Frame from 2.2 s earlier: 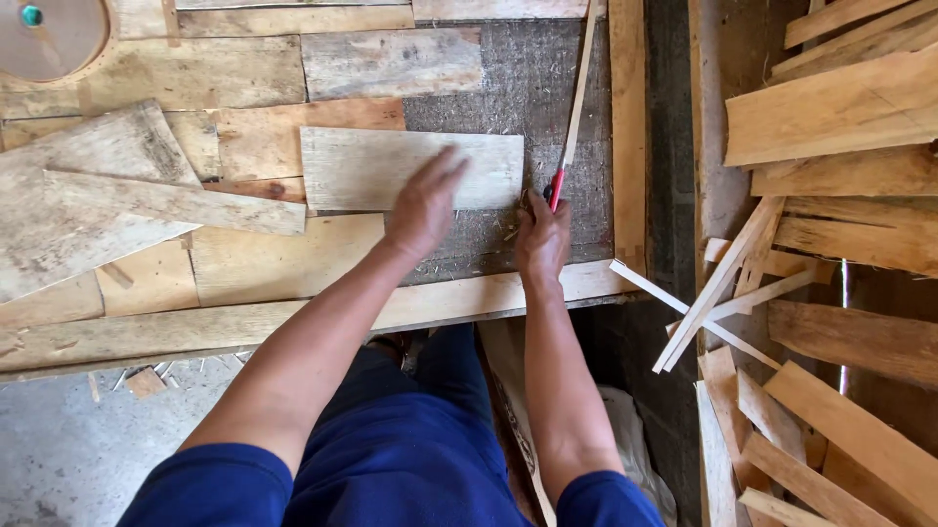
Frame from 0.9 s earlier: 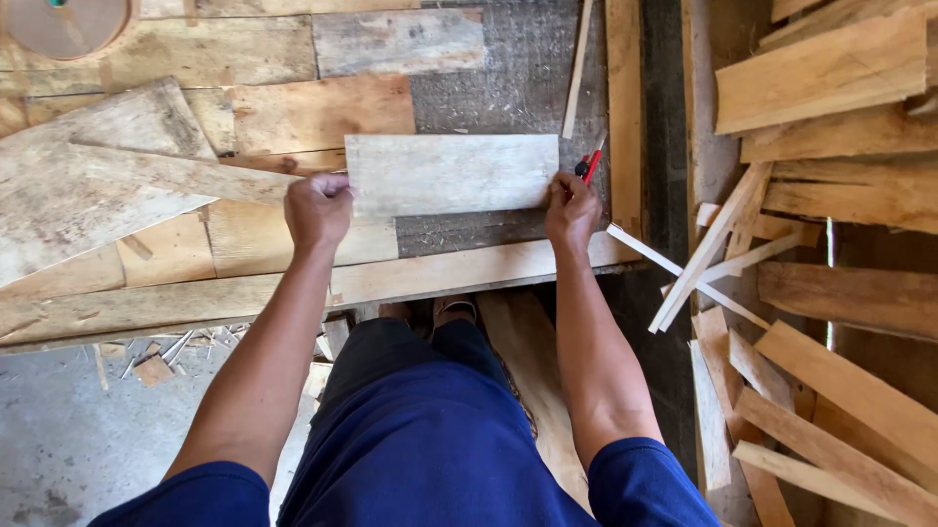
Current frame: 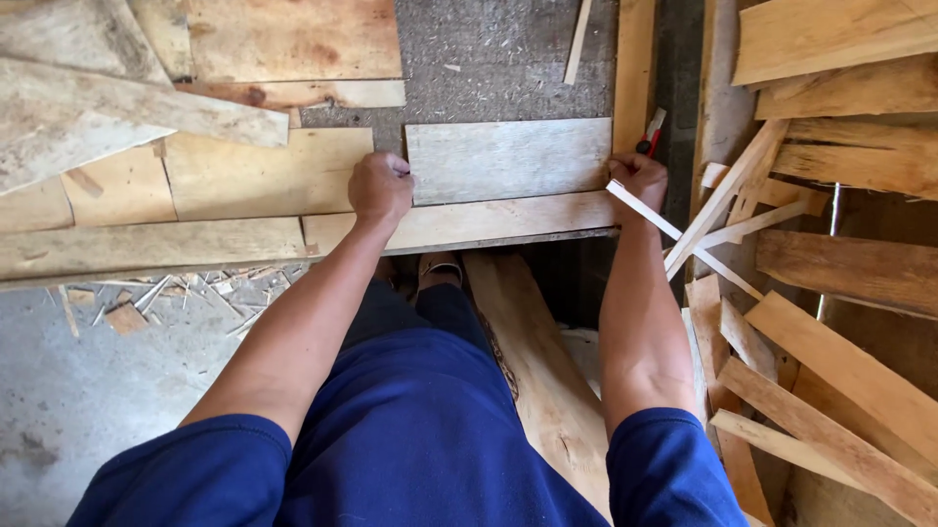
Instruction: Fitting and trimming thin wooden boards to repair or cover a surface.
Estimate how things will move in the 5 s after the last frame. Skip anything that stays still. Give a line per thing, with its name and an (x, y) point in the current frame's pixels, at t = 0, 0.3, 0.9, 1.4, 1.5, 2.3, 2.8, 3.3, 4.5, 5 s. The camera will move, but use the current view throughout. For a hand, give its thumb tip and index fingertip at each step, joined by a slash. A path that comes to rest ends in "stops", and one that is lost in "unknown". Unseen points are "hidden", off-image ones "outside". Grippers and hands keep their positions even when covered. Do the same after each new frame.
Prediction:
pale grey rectangular board: (509, 160) (511, 161) (513, 161) (512, 159) (512, 159) (512, 156) (515, 151) (529, 144) stops
red utility knife: (651, 136) (656, 138) (658, 137) (657, 135) (658, 135) (659, 134) (663, 142) (641, 144) (514, 240) (564, 258)
left hand: (414, 178)/(408, 172) (417, 179)/(410, 173) (417, 179)/(412, 177) (413, 178)/(412, 177) (413, 177)/(412, 176) (418, 174)/(411, 172) (467, 237)/(460, 189) (474, 253)/(465, 193) (451, 245)/(467, 198) (448, 246)/(464, 202)
right hand: (613, 162)/(614, 158) (617, 164)/(615, 161) (618, 163)/(616, 161) (615, 161)/(618, 158) (615, 162)/(617, 158) (619, 161)/(620, 159) (625, 164)/(633, 150) (601, 168)/(620, 153) (485, 264)/(495, 235) (535, 279)/(541, 255)

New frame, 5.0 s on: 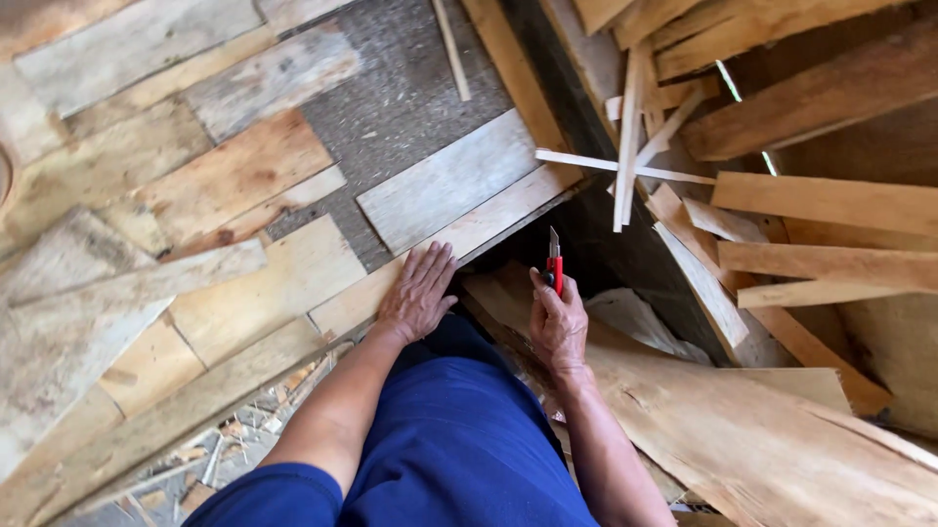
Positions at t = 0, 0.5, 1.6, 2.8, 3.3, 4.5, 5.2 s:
red utility knife: (554, 266) (703, 259) outside outside (506, 118) outside outside
left hand: (455, 301)/(453, 258) (468, 301)/(465, 253) (449, 341)/(405, 302) (435, 332)/(389, 309) (384, 241)/(342, 218) (375, 202)/(324, 190) (370, 198)/(320, 183)
right hand: (539, 295)/(534, 272) (662, 270)/(674, 252) outside outside (510, 155)/(490, 147) outside outside

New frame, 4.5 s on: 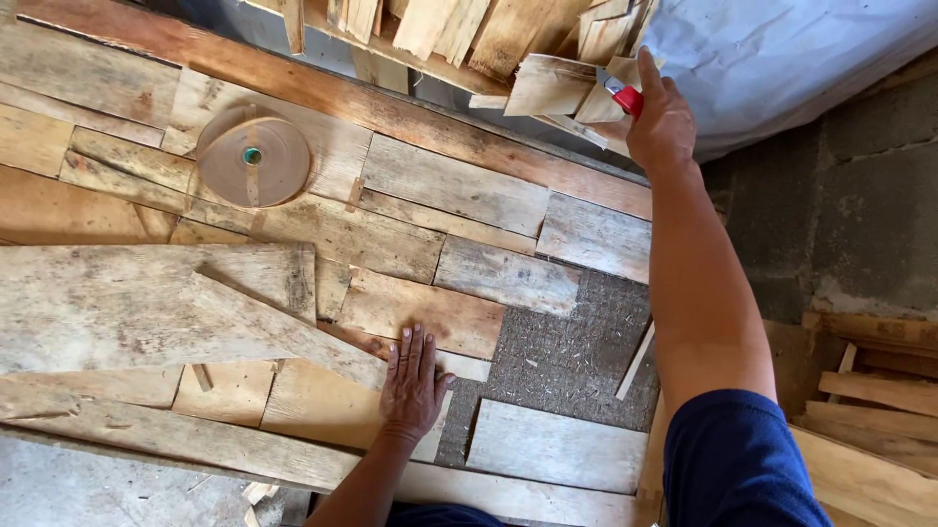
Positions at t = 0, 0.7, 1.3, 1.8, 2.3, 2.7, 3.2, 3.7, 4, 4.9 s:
red utility knife: (623, 95) (635, 85) (642, 83) (731, 142) (671, 176) (662, 164) (670, 166) (576, 77) (568, 58) (602, 247)
small tan veneer piece: (605, 97) (605, 97) (618, 100) (683, 125) (657, 141) (648, 133) (641, 131) stops
cracked cream veneer piece: (548, 88) (548, 88) (548, 88) (548, 88) (548, 88) (548, 88) (548, 88) (548, 88) (548, 89) (572, 194)
right hand: (636, 115)/(649, 48) (639, 101)/(647, 53) (657, 98)/(659, 64) (707, 145)/(718, 141) (654, 160)/(671, 166) (643, 155)/(667, 162) (651, 160)/(663, 159) (579, 91)/(589, 51) (572, 76)/(582, 56) (580, 238)/(581, 226)

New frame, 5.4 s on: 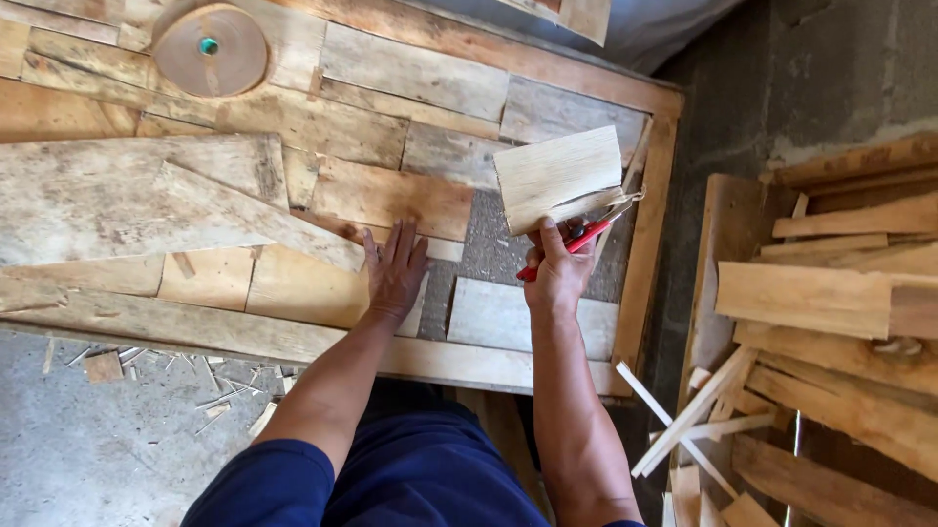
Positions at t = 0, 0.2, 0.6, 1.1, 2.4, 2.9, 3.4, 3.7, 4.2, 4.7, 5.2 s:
red utility knife: (583, 237) (585, 267) (544, 323) (550, 335) (523, 315) (533, 313) (497, 271) (521, 110) outside outside outside
cracked cream veneer piece: (558, 179) (570, 208) (525, 267) (480, 303) (473, 311) (469, 304) (436, 278) (461, 129) outside outside outside
left hand: (429, 261)/(421, 240) (432, 263)/(425, 244) (484, 295)/(484, 282) (440, 324)/(437, 307) (427, 323)/(422, 322) (422, 328)/(421, 322) (394, 318)/(390, 318) (366, 327)/(363, 323) (357, 358)/(353, 356) (349, 350)/(345, 347) (350, 341)/(344, 338)
right hand: (546, 219)/(565, 212) (552, 249)/(568, 238) (514, 306)/(522, 298) (527, 334)/(536, 322) (501, 329)/(513, 326) (507, 316)/(509, 313) (474, 285)/(478, 276) (510, 125)/(512, 118) outside outside outside

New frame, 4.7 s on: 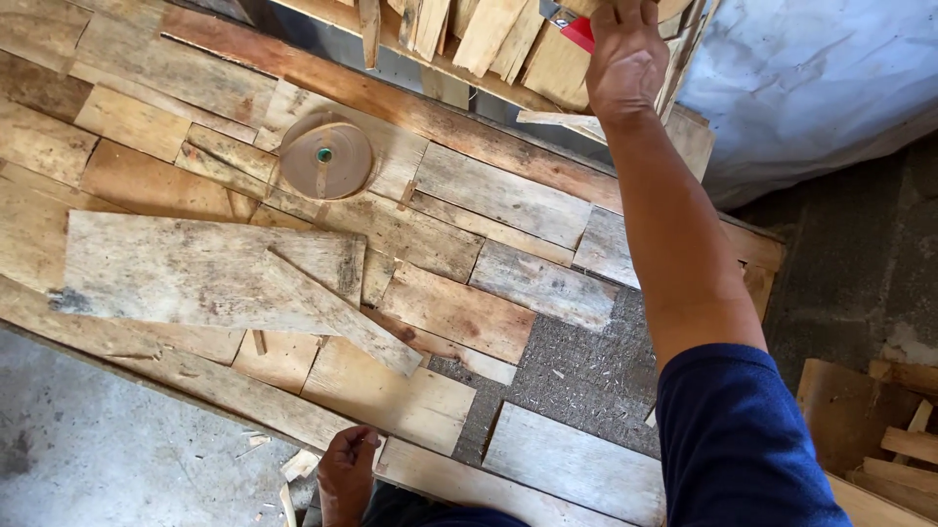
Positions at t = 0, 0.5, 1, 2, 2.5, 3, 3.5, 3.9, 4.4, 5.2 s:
red utility knife: (576, 29) (574, 44) (647, 96) (741, 195) (767, 272) (646, 470) (584, 504) (578, 494) (575, 491) (565, 482)
small tan veneer piece: (690, 143) (690, 143) (690, 143) (696, 156) (685, 229) (551, 437) (526, 470) stops
left hand: (372, 436)/(370, 430) (376, 428)/(371, 421) (374, 424)/(370, 416) (370, 421)/(368, 415) (406, 407)/(404, 400) (507, 446)/(513, 420) (482, 472)/(486, 463) (474, 492)/(485, 477) (469, 483)/(490, 467) (469, 484)/(489, 466)
right hand: (611, 40)/(600, 17) (605, 39)/(606, 29) (653, 98)/(658, 82) (708, 193)/(726, 195) (739, 263)/(751, 255) (610, 455)/(623, 447) (553, 501)/(561, 497) (553, 497)/(561, 495) stops

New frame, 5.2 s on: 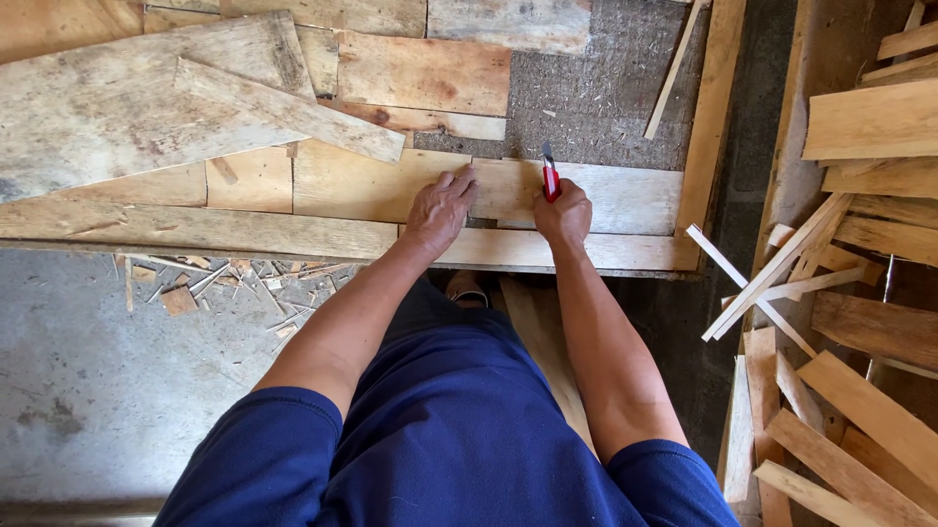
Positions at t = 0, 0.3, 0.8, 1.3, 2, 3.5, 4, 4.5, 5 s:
red utility knife: (550, 177) (555, 176) (553, 175) (554, 175) (554, 181) (510, 187) stops
left hand: (459, 203)/(473, 183) (456, 203)/(472, 182) (458, 202)/(473, 180) (459, 194)/(474, 181) (479, 197)/(492, 168) (496, 214)/(499, 173) stops
right hand: (535, 192)/(548, 195) (539, 190)/(549, 194) (536, 189)/(548, 195) (537, 190)/(548, 196) (539, 193)/(551, 198) (506, 222)/(524, 182) stops

